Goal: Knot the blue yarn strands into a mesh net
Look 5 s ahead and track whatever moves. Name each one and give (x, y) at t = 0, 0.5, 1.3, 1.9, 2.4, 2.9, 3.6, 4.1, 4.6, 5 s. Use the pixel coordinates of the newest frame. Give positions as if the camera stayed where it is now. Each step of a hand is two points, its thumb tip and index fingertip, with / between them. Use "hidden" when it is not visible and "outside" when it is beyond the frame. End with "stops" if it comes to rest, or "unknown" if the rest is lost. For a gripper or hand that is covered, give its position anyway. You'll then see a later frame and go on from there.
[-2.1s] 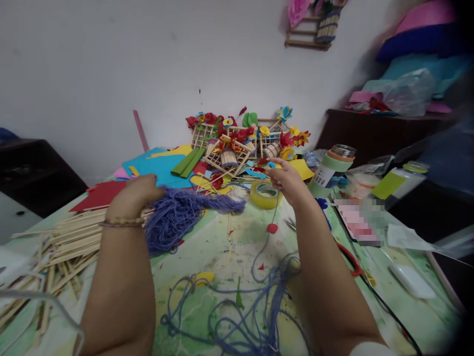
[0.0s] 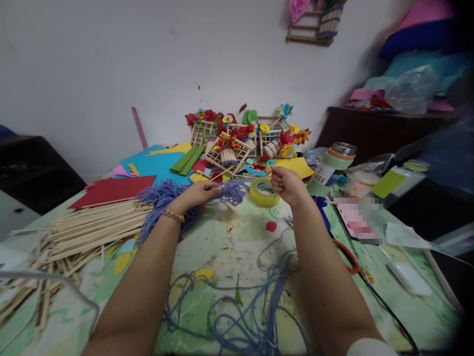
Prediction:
tangled blue yarn: (169, 198) (194, 202) (214, 202) (197, 196) (178, 209) (172, 207) (171, 203) (169, 204) (172, 205) (196, 203)
left hand: (222, 191)/(222, 189) (207, 168)/(203, 180) (234, 186)/(233, 167) (187, 188)/(188, 174) (165, 188)/(168, 184) (237, 207)/(237, 198) (217, 182)/(218, 190) (222, 189)/(220, 187) (221, 201)/(223, 195) (197, 167)/(209, 166)
right hand: (270, 166)/(273, 171) (280, 168)/(288, 173) (234, 191)/(236, 196) (272, 171)/(278, 175) (255, 184)/(258, 179) (274, 170)/(276, 165) (286, 169)/(289, 165) (289, 166)/(291, 162) (297, 165)/(299, 159) (292, 171)/(291, 168)

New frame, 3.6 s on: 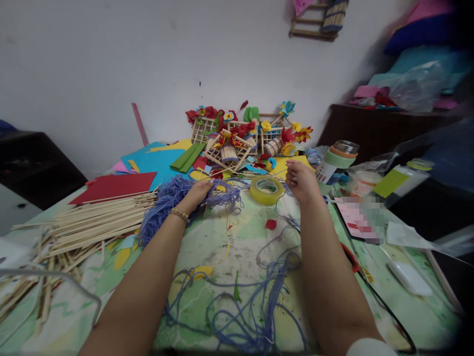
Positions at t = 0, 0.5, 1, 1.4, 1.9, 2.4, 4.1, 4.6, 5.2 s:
tangled blue yarn: (170, 200) (169, 201) (171, 202) (195, 200) (199, 201) (200, 214) (182, 207) (193, 203) (214, 211)
left hand: (217, 180)/(218, 187) (222, 187)/(220, 184) (221, 199)/(224, 192) (197, 164)/(209, 164) (197, 149)/(214, 138) (238, 202)/(230, 162) (106, 118)/(129, 106) (184, 145)/(193, 130) (239, 175)/(237, 181)
right hand: (287, 167)/(290, 163) (290, 164)/(293, 160) (298, 163)/(300, 157) (293, 169)/(292, 166) (255, 184)/(253, 182) (243, 166)/(239, 165) (258, 167)/(257, 158) (257, 165)/(255, 168) (238, 176)/(234, 177)

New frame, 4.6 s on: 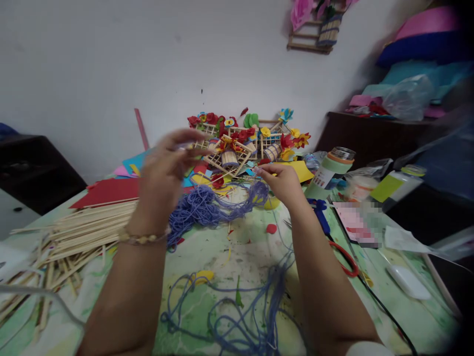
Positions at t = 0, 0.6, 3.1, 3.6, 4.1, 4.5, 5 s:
tangled blue yarn: (197, 208) (217, 216) (200, 210) (187, 212) (172, 215) (172, 216) (188, 213)
left hand: (191, 152)/(199, 138) (241, 180)/(239, 186) (189, 145)/(190, 151) unknown
right hand: (258, 170)/(256, 173) (240, 181)/(236, 182) (241, 186)/(239, 187) (252, 191)/(250, 191) (243, 183)/(240, 182) (241, 186)/(238, 185) (251, 197)/(249, 198)

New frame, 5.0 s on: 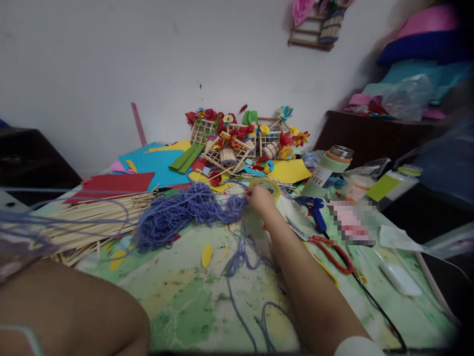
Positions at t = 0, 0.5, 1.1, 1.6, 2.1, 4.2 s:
tangled blue yarn: (185, 210) (188, 208) (206, 208) (184, 211) (206, 211) (193, 206)
right hand: (249, 195)/(247, 196) (245, 179)/(244, 179) (237, 182)/(234, 183) (250, 192)/(247, 193) (238, 179)/(236, 180) (245, 180)/(242, 179)

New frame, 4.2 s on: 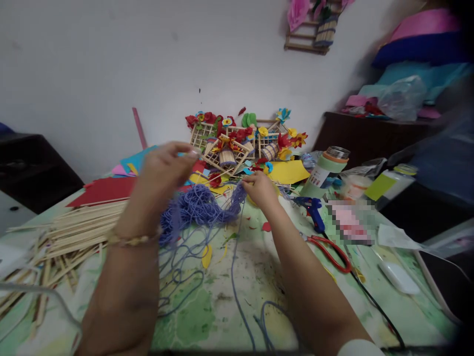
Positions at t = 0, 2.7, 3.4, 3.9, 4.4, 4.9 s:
tangled blue yarn: (193, 208) (192, 209) (192, 210) (191, 211) (190, 213) (208, 219)
left hand: (210, 163)/(209, 161) (198, 156)/(195, 152) (177, 154)/(176, 155) unknown
right hand: (243, 181)/(241, 181) (243, 170)/(239, 172) (298, 147)/(299, 151) unknown

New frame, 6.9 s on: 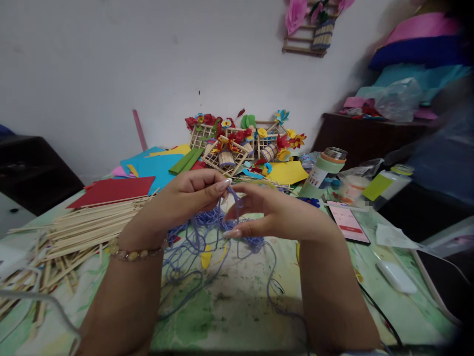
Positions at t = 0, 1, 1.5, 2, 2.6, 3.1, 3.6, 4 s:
tangled blue yarn: (207, 222) (208, 222) (214, 232) (213, 228) (210, 219) (214, 223) (219, 231) (223, 229)
left hand: (233, 184)/(226, 198) (233, 187)/(225, 200) (249, 203)/(243, 207) (246, 198)/(244, 202) (226, 169)/(226, 175) (239, 180)/(237, 183) (252, 190)/(256, 189) (255, 191)/(261, 204)
right hand: (232, 235)/(225, 209) (268, 187)/(265, 202) (258, 174)/(261, 197) (260, 175)/(265, 197) (276, 229)/(280, 244) (246, 196)/(239, 193) (250, 169)/(256, 180) (256, 166)/(263, 179)

